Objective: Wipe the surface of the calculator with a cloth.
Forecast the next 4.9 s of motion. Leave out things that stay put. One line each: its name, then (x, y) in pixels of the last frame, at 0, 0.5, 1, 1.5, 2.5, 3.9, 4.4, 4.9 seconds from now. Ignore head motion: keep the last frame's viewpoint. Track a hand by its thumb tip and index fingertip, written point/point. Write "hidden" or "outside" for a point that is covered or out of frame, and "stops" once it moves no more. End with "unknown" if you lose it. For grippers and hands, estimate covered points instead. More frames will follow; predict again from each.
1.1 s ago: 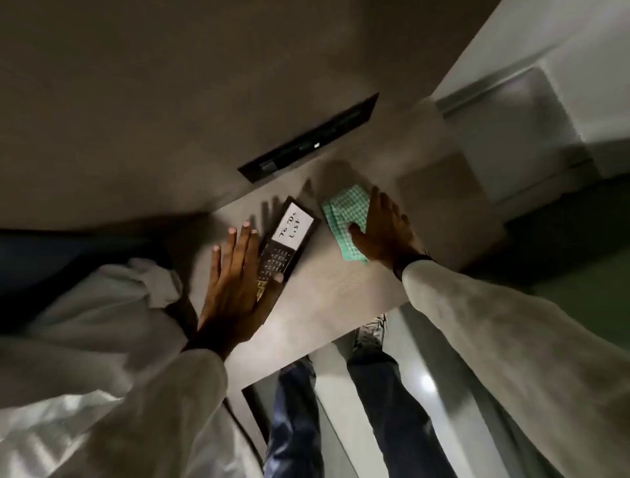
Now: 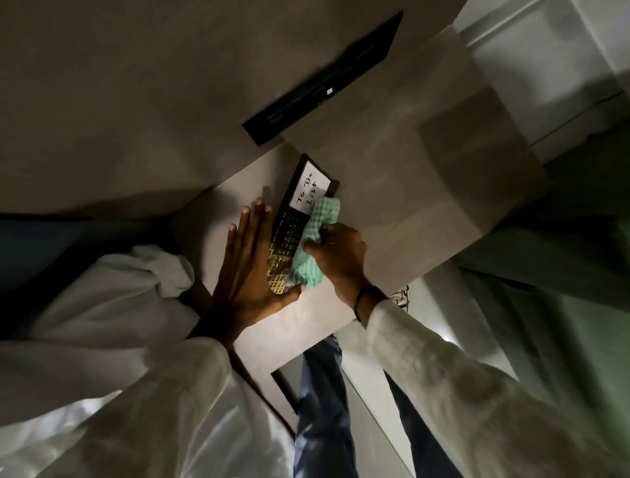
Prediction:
green checkered cloth: (315, 242) (308, 242) (298, 229) (313, 232) (315, 219) (310, 222) (312, 217) (385, 173)
left hand: (302, 287)/(264, 211) (304, 290)/(268, 212) (304, 285)/(264, 211) (304, 283)/(270, 209) (307, 274)/(274, 206) (308, 276)/(270, 202) (308, 276)/(268, 208) (308, 267)/(261, 206)
right hand: (303, 246)/(312, 244) (302, 245)/(309, 252) (294, 229)/(301, 234) (311, 233)/(312, 239) (318, 220)/(314, 224) (303, 222)/(312, 226) (309, 218)/(313, 218) (387, 183)/(381, 174)

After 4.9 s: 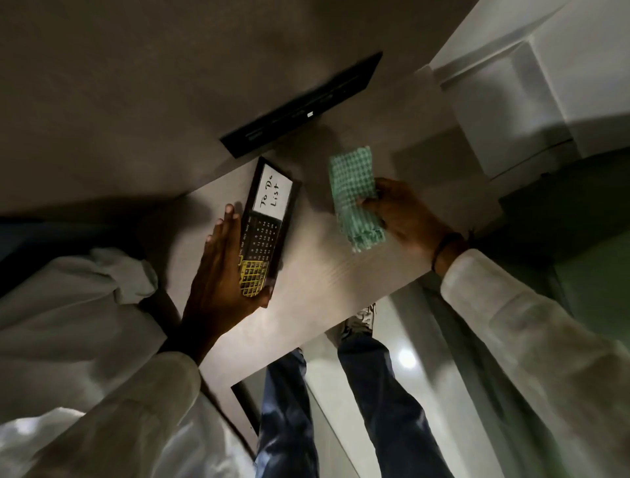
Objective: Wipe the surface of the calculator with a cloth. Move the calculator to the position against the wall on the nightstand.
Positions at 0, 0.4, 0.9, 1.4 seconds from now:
black calculator-like block with yellow grid and white to-do label: (266, 229) (263, 232) (251, 236) (239, 201)
left hand: (277, 282)/(233, 219) (265, 267)/(205, 227) (186, 278)/(227, 270) (144, 213)/(184, 210)
right hand: (359, 207)/(354, 197) (351, 194)/(357, 174) (256, 153)/(268, 184) (287, 147)/(284, 170)

